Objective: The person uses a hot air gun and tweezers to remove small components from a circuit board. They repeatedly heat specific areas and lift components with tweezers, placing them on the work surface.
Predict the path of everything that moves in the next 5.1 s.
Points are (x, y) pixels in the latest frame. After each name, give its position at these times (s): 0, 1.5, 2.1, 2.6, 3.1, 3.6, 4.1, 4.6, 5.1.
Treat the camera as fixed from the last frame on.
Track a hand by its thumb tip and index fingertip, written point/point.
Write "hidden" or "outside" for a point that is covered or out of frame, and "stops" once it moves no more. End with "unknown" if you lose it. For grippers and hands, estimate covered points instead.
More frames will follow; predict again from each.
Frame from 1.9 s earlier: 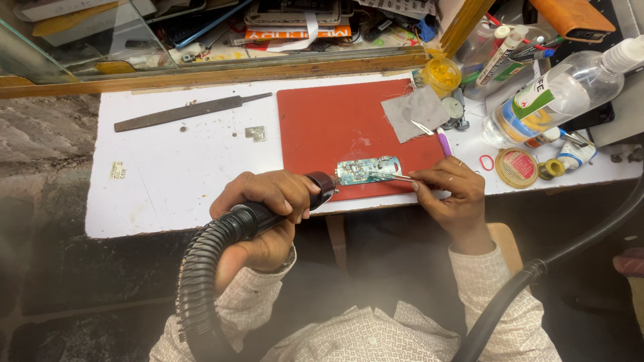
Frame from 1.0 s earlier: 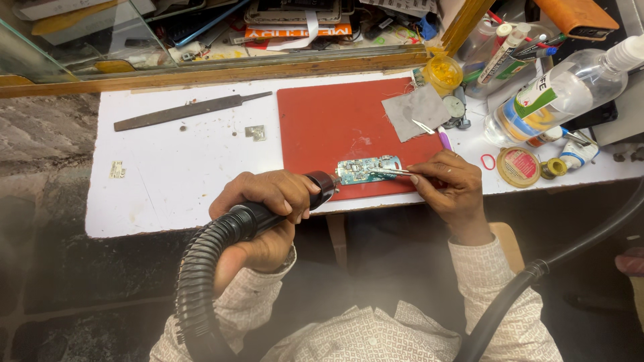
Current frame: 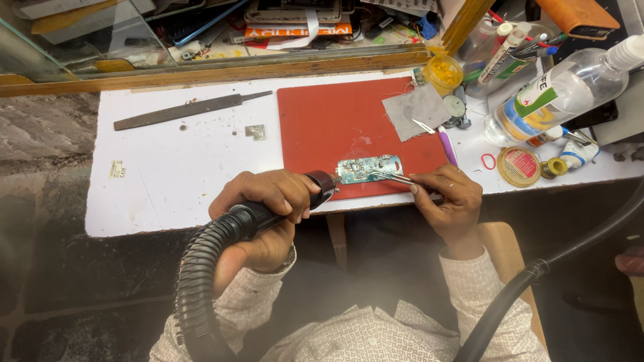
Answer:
metal tweezers: (406, 181) (405, 180) (387, 179) (380, 178) stops
left hand: (221, 274)/(281, 205) (223, 271)/(280, 205) (220, 269)/(280, 203) (221, 266)/(282, 202) (225, 261)/(283, 201) (227, 263)/(284, 201) (224, 270)/(284, 203) (229, 265)/(285, 200) (228, 271)/(285, 202)
right hand: (413, 184)/(415, 174) (412, 182)/(413, 173) (402, 182)/(397, 172) (396, 178)/(390, 169) (393, 177)/(387, 168) (394, 178)/(388, 167) (397, 184)/(394, 176) stops

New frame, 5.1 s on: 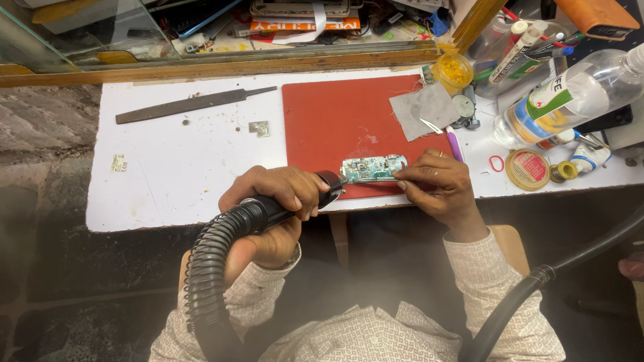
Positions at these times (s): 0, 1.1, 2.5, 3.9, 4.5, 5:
black hot air gun with hose: (277, 206) (278, 206) (284, 191) (282, 188) (282, 195) (283, 198)
metal tweezers: (388, 180) (389, 180) (389, 181) (398, 191) (388, 195) (386, 196)
left hand: (233, 270)/(292, 200) (233, 262)/(292, 201) (277, 197)/(293, 197) (289, 196)/(295, 206) (253, 235)/(294, 219) (234, 263)/(290, 220)
right hand: (401, 183)/(398, 173) (400, 184)/(398, 174) (401, 183)/(399, 172) (406, 194)/(406, 182) (398, 198)/(400, 188) (395, 199)/(397, 189)

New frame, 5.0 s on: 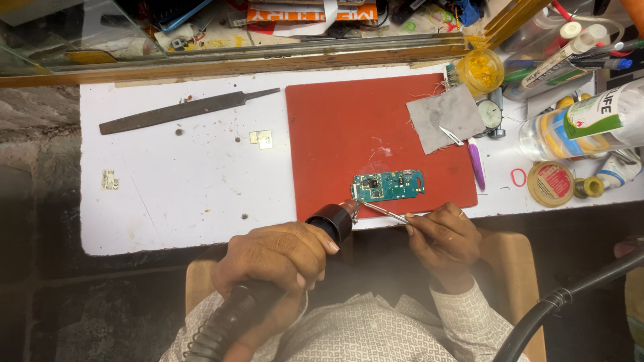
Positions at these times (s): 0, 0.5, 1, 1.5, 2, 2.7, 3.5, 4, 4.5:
left hand: outside/(292, 283) (242, 357)/(290, 282) (268, 325)/(292, 278) outside/(289, 283) outside/(289, 284) (251, 351)/(291, 282) (251, 354)/(293, 289) (271, 332)/(292, 289) (293, 311)/(294, 288)

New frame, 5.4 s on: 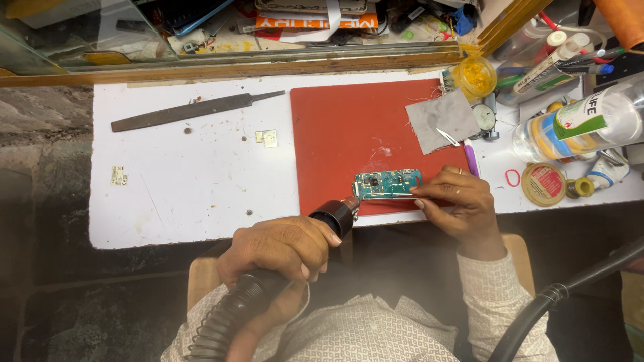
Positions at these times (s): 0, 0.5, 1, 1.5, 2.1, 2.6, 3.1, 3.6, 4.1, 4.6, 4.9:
metal tweezers: (401, 197) (399, 197) (399, 197) (400, 197) (445, 172) (455, 155) (435, 180) (398, 198) stops
left hand: (321, 269)/(301, 271) (317, 271)/(303, 273) (311, 278)/(302, 273) (304, 275)/(300, 274) (319, 269)/(298, 272) (232, 358)/(290, 275) (302, 277)/(290, 268) (308, 257)/(295, 257) (308, 259)/(295, 257) (304, 259)/(296, 258) (309, 255)/(297, 259)
right hand: (417, 200)/(415, 188) (415, 201)/(412, 189) (414, 202)/(411, 190) (415, 201)/(411, 190) (460, 179)/(453, 173) (472, 166)/(472, 173) (448, 187)/(451, 175) (415, 200)/(413, 190) stops

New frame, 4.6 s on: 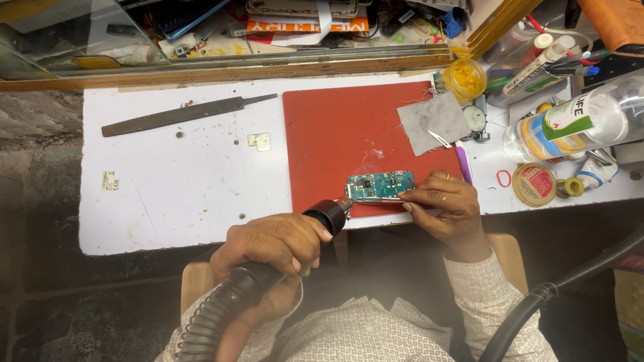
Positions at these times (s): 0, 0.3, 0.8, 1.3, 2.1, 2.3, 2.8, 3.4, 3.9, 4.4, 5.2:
black hot air gun with hose: (280, 251) (280, 251) (279, 253) (279, 253) (280, 255) (280, 256) (275, 261) (272, 242) (270, 230) (276, 232) (266, 251)
metal tweezers: (391, 200) (391, 200) (393, 200) (392, 200) (396, 199) (402, 194) (427, 209) (419, 283) (582, 232) outside hidden
left hand: (299, 262)/(291, 261) (304, 258)/(291, 261) (288, 269)/(289, 261) (304, 257)/(292, 260) (300, 265)/(289, 263) (311, 255)/(292, 266) (301, 276)/(280, 281) (256, 272)/(248, 276) (265, 252)/(245, 268) (275, 259)/(253, 276) (201, 352)/(251, 283)
right hand: (407, 202)/(403, 192) (406, 203)/(403, 192) (408, 202)/(405, 191) (408, 202)/(404, 192) (410, 201)/(408, 190) (415, 197)/(416, 187) (439, 212)/(442, 201) (457, 291)/(445, 281) outside outside (527, 291)/(522, 286)

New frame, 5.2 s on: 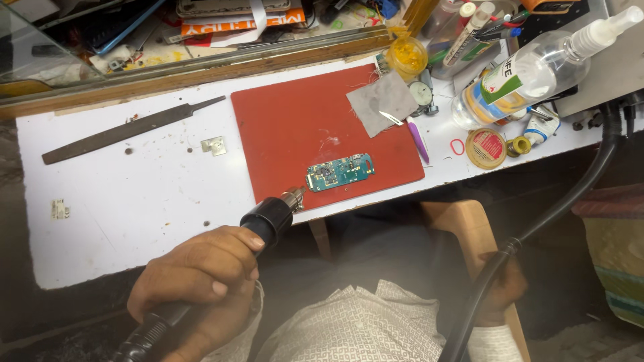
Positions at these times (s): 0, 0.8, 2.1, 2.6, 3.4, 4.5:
black hot air gun with hose: (223, 257) (235, 262) (217, 269) (221, 268) (234, 269) (232, 270)
metal tweezers: hidden (377, 182) (427, 65) (396, 140) (347, 191) (385, 189)
left hand: outside/(213, 291) outside/(231, 280) outside/(213, 297) (205, 337)/(229, 284) outside/(240, 283) (233, 307)/(249, 282)
right hand: (495, 257)/(491, 253) (387, 183)/(384, 171) (433, 76)/(426, 62) (409, 148)/(410, 138) (364, 193)/(360, 187) (400, 191)/(397, 186)

